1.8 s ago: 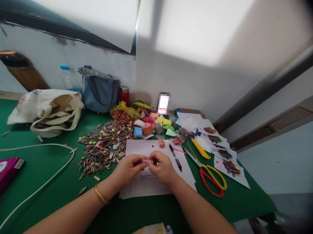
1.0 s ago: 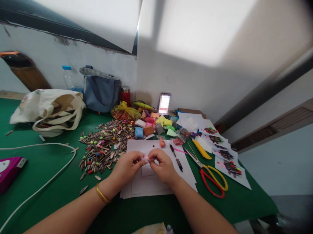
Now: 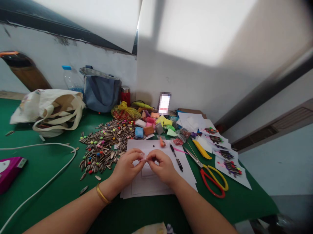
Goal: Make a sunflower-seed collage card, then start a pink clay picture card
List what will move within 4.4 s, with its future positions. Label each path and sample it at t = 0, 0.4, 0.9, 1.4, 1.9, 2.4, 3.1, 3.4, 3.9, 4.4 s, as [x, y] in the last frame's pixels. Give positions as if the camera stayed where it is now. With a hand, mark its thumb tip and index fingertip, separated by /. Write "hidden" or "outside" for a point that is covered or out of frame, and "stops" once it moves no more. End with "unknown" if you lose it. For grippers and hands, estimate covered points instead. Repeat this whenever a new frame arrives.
small pink clay piece: [144, 159] [144, 157] [144, 158] [143, 153] [142, 154] [147, 161] [147, 162] [147, 163] [147, 165] [148, 162]
clear plastic clay wrapper: [146, 159] [149, 157] [149, 158] [164, 139] [168, 142] stops
left hand: [145, 159]/[144, 162] [143, 157]/[143, 158] [143, 158]/[143, 159] [143, 153]/[143, 153] [143, 155]/[140, 151] [147, 159]/[147, 160] [149, 163]/[147, 163] [148, 164]/[144, 155] [149, 161]/[145, 169] [149, 161]/[147, 166]
right hand: [150, 160]/[147, 161] [154, 159]/[152, 158] [155, 159]/[152, 160] [170, 144]/[168, 143] [171, 145]/[169, 140] [147, 166]/[146, 160] [146, 165]/[148, 165] [144, 168]/[145, 167] [145, 169]/[145, 163] [147, 166]/[146, 162]

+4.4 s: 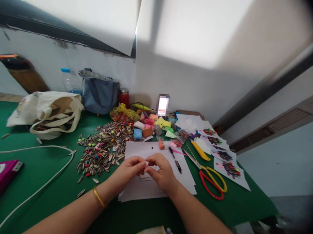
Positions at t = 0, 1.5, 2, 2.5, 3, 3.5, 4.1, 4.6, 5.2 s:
left hand: [147, 163]/[146, 168] [147, 163]/[145, 163] [147, 163]/[145, 163] [146, 163]/[147, 162] [147, 164]/[146, 167] [146, 163]/[146, 164] [146, 164]/[146, 162] [147, 163]/[146, 161] [148, 165]/[147, 169]
right hand: [145, 168]/[145, 164] [146, 165]/[147, 164] [147, 164]/[146, 162] [148, 162]/[146, 166] stops

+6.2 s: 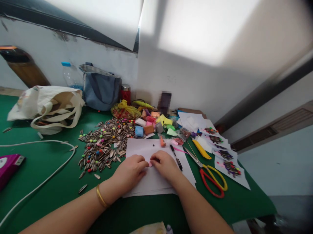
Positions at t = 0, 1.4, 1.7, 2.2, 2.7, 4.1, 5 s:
left hand: [144, 171]/[148, 168] [146, 172]/[153, 164] [146, 173]/[153, 164] [146, 172]/[153, 164] [146, 172]/[153, 165] [146, 173]/[152, 165] [146, 173]/[151, 163]
right hand: [152, 161]/[150, 162] [159, 166]/[151, 159] [159, 166]/[150, 160] [158, 166]/[150, 159] [158, 166]/[150, 158] [159, 165]/[150, 159] [159, 168]/[150, 162]

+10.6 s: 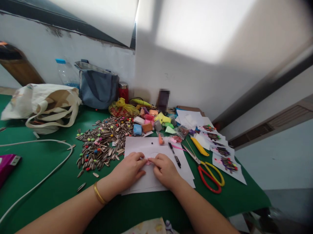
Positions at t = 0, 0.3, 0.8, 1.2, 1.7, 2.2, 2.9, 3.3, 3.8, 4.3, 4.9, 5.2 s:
thin pink sculpting tool: [178, 148] [178, 148] [178, 148] [178, 148] [178, 148] [178, 148] [178, 148] [178, 148] [176, 151] [177, 147] [162, 157] [156, 157]
left hand: [144, 171]/[149, 163] [144, 171]/[148, 164] [144, 171]/[148, 163] [144, 170]/[147, 163] [143, 170]/[147, 164] [143, 170]/[149, 159] [143, 171]/[148, 157] [143, 170]/[148, 157] [142, 170]/[148, 157] [142, 171]/[148, 163] stops
right hand: [156, 166]/[147, 160] [155, 167]/[147, 161] [155, 167]/[147, 161] [153, 169]/[146, 162] [156, 165]/[150, 161] [164, 157]/[162, 156] [189, 152]/[188, 153] [182, 150]/[180, 148] [181, 153]/[181, 150] [184, 151]/[183, 149] [159, 158]/[156, 155] [155, 158]/[152, 161]

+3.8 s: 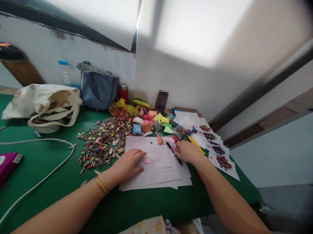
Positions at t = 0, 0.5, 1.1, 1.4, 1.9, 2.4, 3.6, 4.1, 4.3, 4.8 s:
thin pink sculpting tool: [174, 148] [175, 145] [162, 152] [156, 153] [156, 157] [155, 156] [155, 159] [159, 157] stops
left hand: [142, 168]/[147, 155] [142, 169]/[147, 160] [143, 169]/[147, 161] [142, 169]/[147, 161] [142, 169]/[147, 161] [142, 169]/[148, 160] [142, 169]/[149, 162] [143, 168]/[150, 163] [143, 168]/[150, 165] [144, 167]/[147, 166]
right hand: [179, 152]/[179, 149] [182, 150]/[181, 148] [158, 155]/[156, 153] [154, 156]/[152, 159] [149, 161]/[148, 161] [151, 160]/[149, 161] [155, 159]/[154, 161] [157, 160]/[157, 162] [158, 162]/[157, 164] [157, 161]/[156, 164]

